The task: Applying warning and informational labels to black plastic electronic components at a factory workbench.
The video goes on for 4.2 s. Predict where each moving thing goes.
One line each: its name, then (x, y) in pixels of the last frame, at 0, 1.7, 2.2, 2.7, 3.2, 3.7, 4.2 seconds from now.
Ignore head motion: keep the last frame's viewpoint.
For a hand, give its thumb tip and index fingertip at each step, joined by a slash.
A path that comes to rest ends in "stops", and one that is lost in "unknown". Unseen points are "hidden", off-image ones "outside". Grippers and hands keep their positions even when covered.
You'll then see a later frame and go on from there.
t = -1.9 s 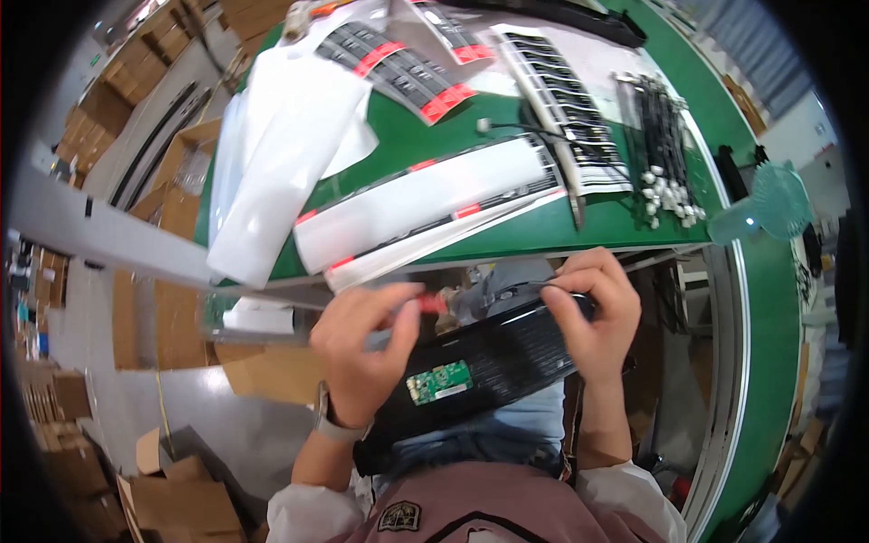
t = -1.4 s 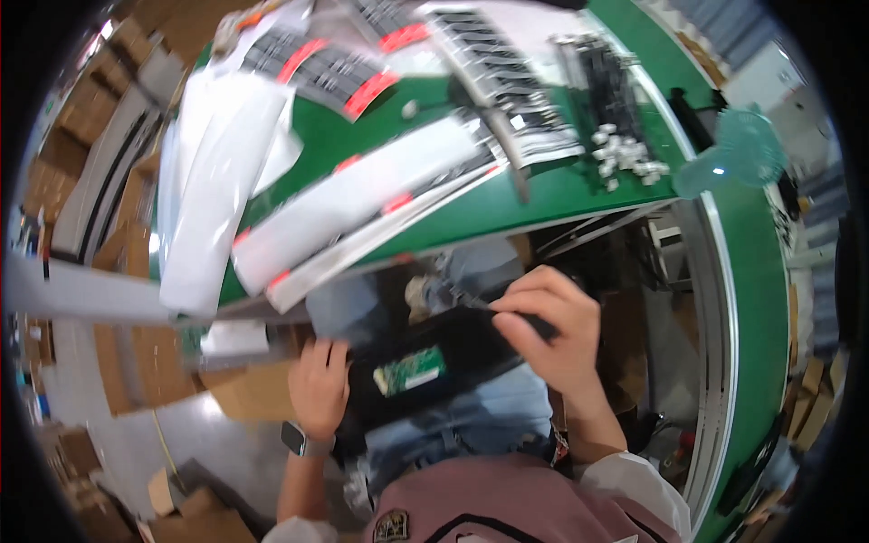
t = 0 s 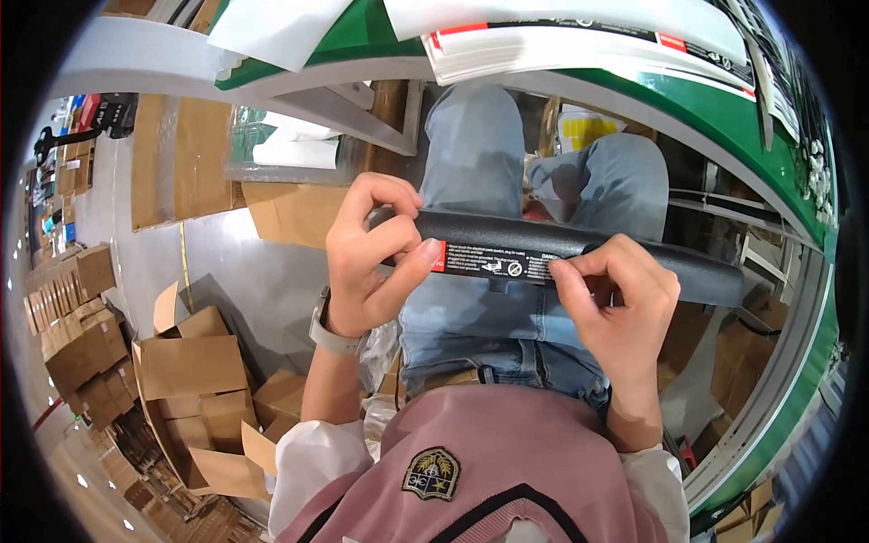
black plastic panel with circuit board: (550, 247) (542, 254) (595, 248) (568, 282) (601, 290) (699, 489) (699, 489)
black and red warning label: (500, 262) (484, 262) (488, 243) hidden hidden hidden hidden
black cable with white connectors: (714, 24) (714, 24) (714, 24) (714, 24) (738, 51) (785, 256) (687, 329)
left hand: (434, 250)/(406, 257) (429, 239)/(377, 238) (414, 223)/(374, 228) (455, 198)/(448, 183) (488, 195)/(479, 180) (734, 267)/(759, 268) (614, 348)/(686, 344)
right hand: (560, 261)/(580, 276) (555, 266)/(585, 279) (627, 284)/(606, 241) (707, 236)/(717, 216) (779, 179)/(776, 180) unknown

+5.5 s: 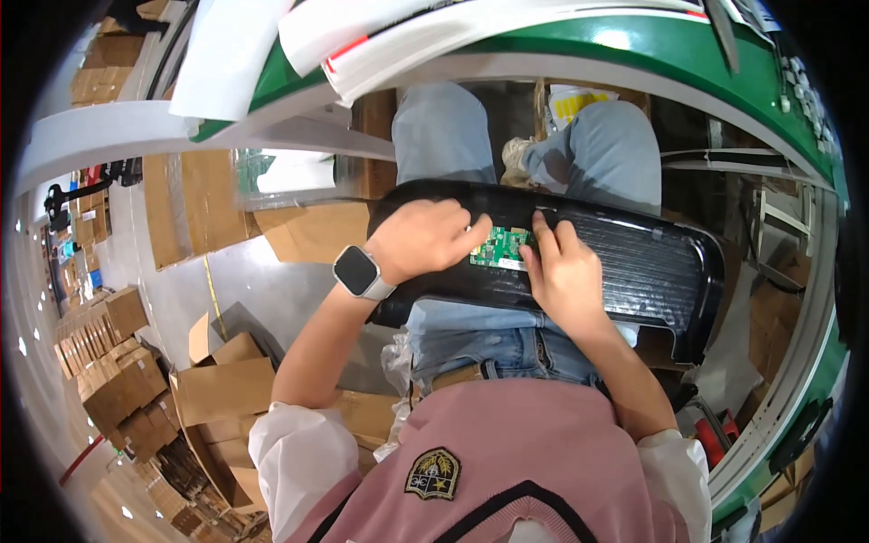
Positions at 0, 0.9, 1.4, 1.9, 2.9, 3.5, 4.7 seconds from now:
black plastic panel with circuit board: (543, 261) (631, 412) hidden hidden hidden hidden hidden
black plastic panel with circuit board: (781, 477) (781, 477) (781, 477) (781, 477) hidden (584, 280) (592, 300)
right hand: (527, 250)/(538, 215) (732, 369)/(737, 355) (768, 487)/(773, 481) unknown

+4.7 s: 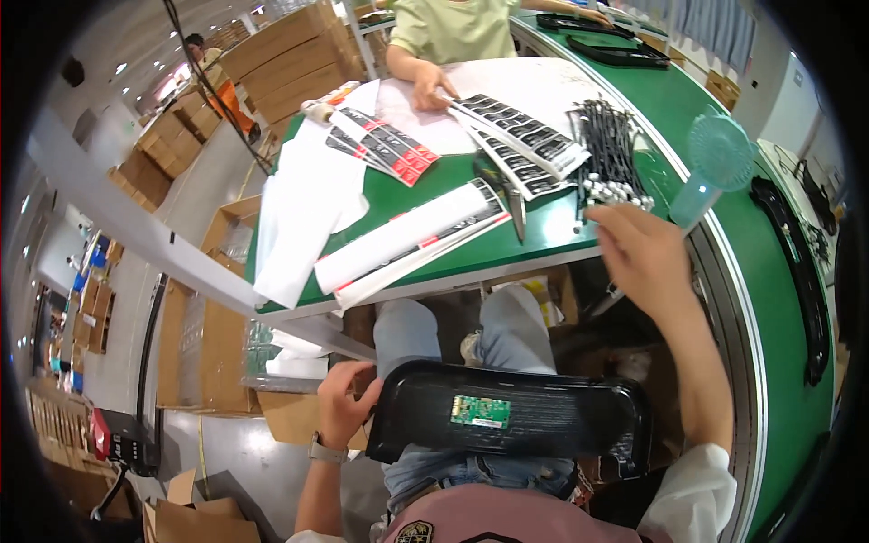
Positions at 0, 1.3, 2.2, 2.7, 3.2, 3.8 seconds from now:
black plastic panel with circuit board: (509, 414) (453, 417) stops
black and red warning label: hidden hidden hidden (539, 101) (479, 263) (476, 301)
left hand: (380, 380)/(373, 364) (400, 238)/(391, 234) (411, 235)/(397, 225) (432, 219)/(429, 233) (446, 292)/(437, 299) (450, 336)/(434, 323)
right hand: (613, 230)/(603, 209) (412, 217)/(414, 214) (427, 192)/(430, 191) (524, 157)/(526, 134) (498, 264)/(501, 229) (532, 291)/(535, 285)

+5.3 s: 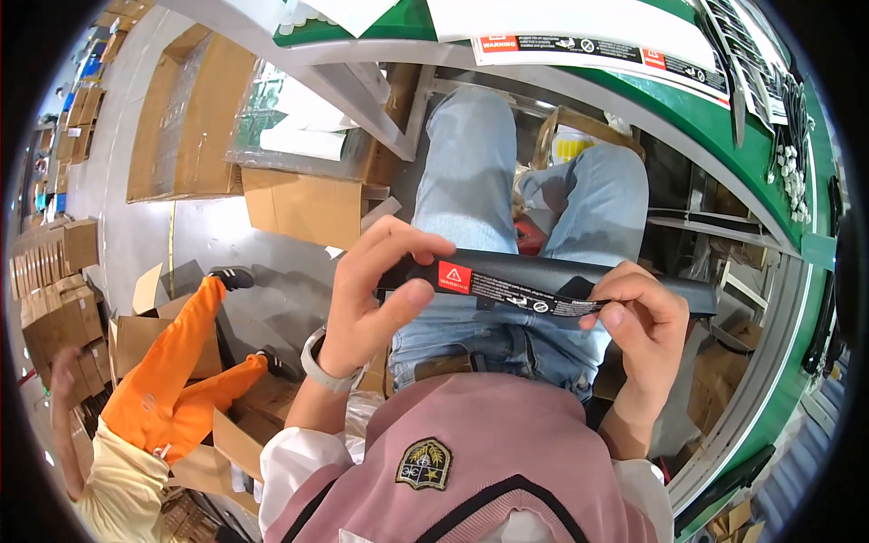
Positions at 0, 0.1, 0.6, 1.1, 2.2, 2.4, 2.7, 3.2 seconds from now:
black plastic panel with circuit board: (543, 281) (542, 282) (520, 295) (507, 303) (512, 307) (512, 303) (528, 279) (551, 256)
black and red warning label: (516, 293) (512, 296) (478, 305) (474, 312) (469, 315) (472, 311) (455, 278) hidden
left hand: (434, 287)/(437, 254) (441, 292)/(435, 274) (418, 294)/(401, 301) (414, 301)/(397, 310) (420, 301)/(369, 296) (419, 296)/(370, 292) (416, 263)/(380, 272) (445, 178)/(448, 168)
right hand: (597, 312)/(594, 301) (589, 310)/(588, 301) (542, 304)/(561, 315) (539, 307)/(559, 318) (537, 313)/(564, 325) (552, 322)/(581, 318) (505, 311)/(478, 267) (638, 202)/(644, 191)

